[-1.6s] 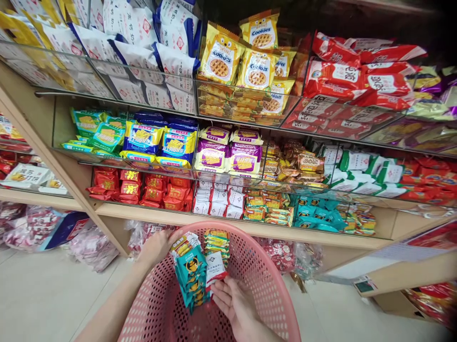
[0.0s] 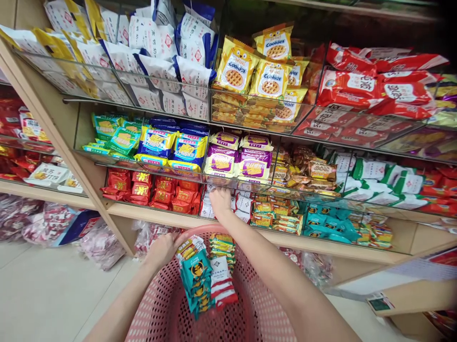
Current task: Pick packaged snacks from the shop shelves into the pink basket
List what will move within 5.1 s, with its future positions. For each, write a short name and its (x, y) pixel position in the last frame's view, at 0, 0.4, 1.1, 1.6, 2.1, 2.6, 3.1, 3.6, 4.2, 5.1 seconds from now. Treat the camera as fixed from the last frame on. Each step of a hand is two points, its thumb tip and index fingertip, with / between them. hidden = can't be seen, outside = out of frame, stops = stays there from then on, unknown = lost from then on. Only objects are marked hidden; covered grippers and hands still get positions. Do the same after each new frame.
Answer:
white and red snack packet: hidden hidden (226, 195) (220, 253) (221, 270) stops
right hand: (217, 194)/(214, 196) (217, 197)/(215, 196) (221, 202)/(219, 206) (227, 243)/(223, 250) (230, 259)/(225, 263) (233, 284)/(230, 282) (227, 287)/(229, 282) (258, 199)/(259, 204) (253, 199)/(256, 204) (247, 201)/(244, 204)

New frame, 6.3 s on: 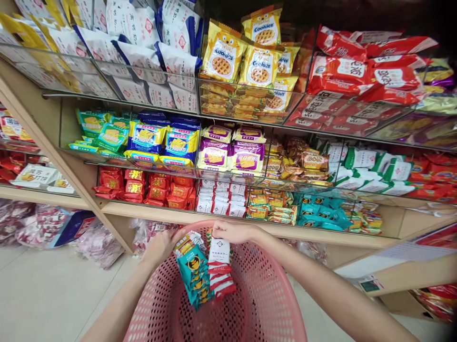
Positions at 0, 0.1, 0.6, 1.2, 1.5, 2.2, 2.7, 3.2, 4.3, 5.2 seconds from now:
pink plastic basket: (215, 300) (215, 301) (215, 300) (216, 300) (216, 299) (209, 292) (199, 290) (205, 279) hidden (186, 286)
white and red snack packet: (220, 250) (218, 252) (217, 254) (216, 255) (218, 254) (212, 255) (199, 250) stops
left hand: (185, 231)/(176, 244) (185, 231)/(176, 244) (185, 231)/(175, 245) (186, 231)/(177, 244) (187, 230)/(177, 244) (180, 231)/(170, 247) (171, 235)/(162, 249) (169, 231)/(161, 246) unknown
right hand: (213, 236)/(217, 238) (212, 239)/(215, 240) (211, 237)/(210, 240) (217, 243)/(215, 243) (213, 264)/(219, 251) (211, 282)/(211, 252) (226, 236)/(222, 226) (222, 218)/(217, 213) (186, 194)/(186, 190) (188, 183)/(186, 184)

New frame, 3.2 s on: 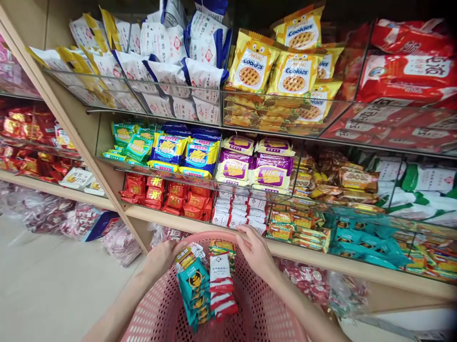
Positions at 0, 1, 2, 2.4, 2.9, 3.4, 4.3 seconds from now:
pink plastic basket: (218, 304) hidden (197, 305) (197, 306) (198, 305) (197, 305) (202, 334)
small red snack packet: hidden (195, 193) (195, 192) (192, 193) (191, 193) (189, 191) (246, 285)
right hand: (240, 236)/(235, 229) (203, 205)/(203, 200) (205, 193)/(203, 192) (201, 198)/(198, 196) (199, 198)/(196, 198) (196, 199)/(192, 200) (256, 281)/(257, 286)

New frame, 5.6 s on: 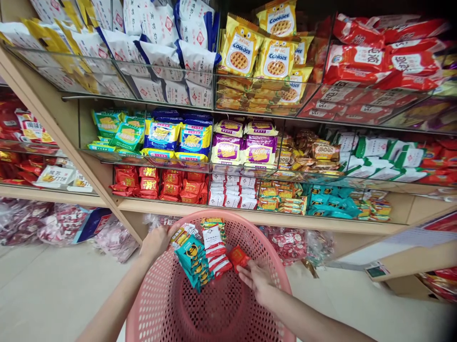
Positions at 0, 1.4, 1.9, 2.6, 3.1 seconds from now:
right hand: (248, 260)/(251, 261) (235, 252)/(236, 257) (201, 190)/(194, 181) (199, 189)/(196, 185) (199, 189)/(196, 187)

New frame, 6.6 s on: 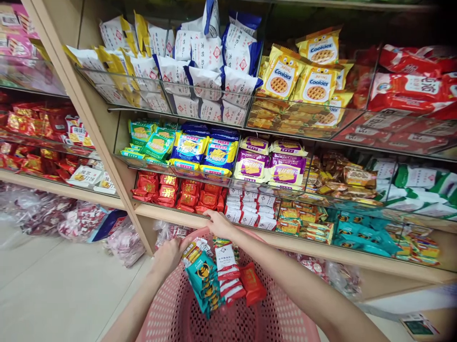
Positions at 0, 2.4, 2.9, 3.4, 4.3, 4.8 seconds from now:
small red snack packet: (211, 191) (209, 193) (210, 194) (258, 261) (253, 269) (251, 274)
right hand: (210, 221)/(203, 215) (217, 196)/(215, 193) (219, 195)/(218, 193) (273, 255)/(272, 255) (263, 273)/(265, 278) (265, 287)/(265, 299)

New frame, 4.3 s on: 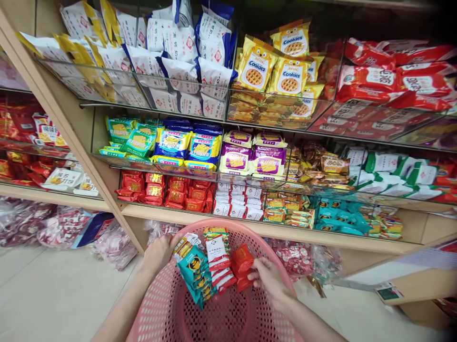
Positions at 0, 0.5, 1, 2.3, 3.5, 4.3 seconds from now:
small red snack packet: hidden hidden (197, 193) (198, 189) (230, 245) (245, 261)
right hand: (251, 261)/(254, 266) (253, 274)/(254, 284) (198, 199)/(201, 186) (199, 184)/(199, 182) (240, 250)/(243, 256) (252, 266)/(260, 270)

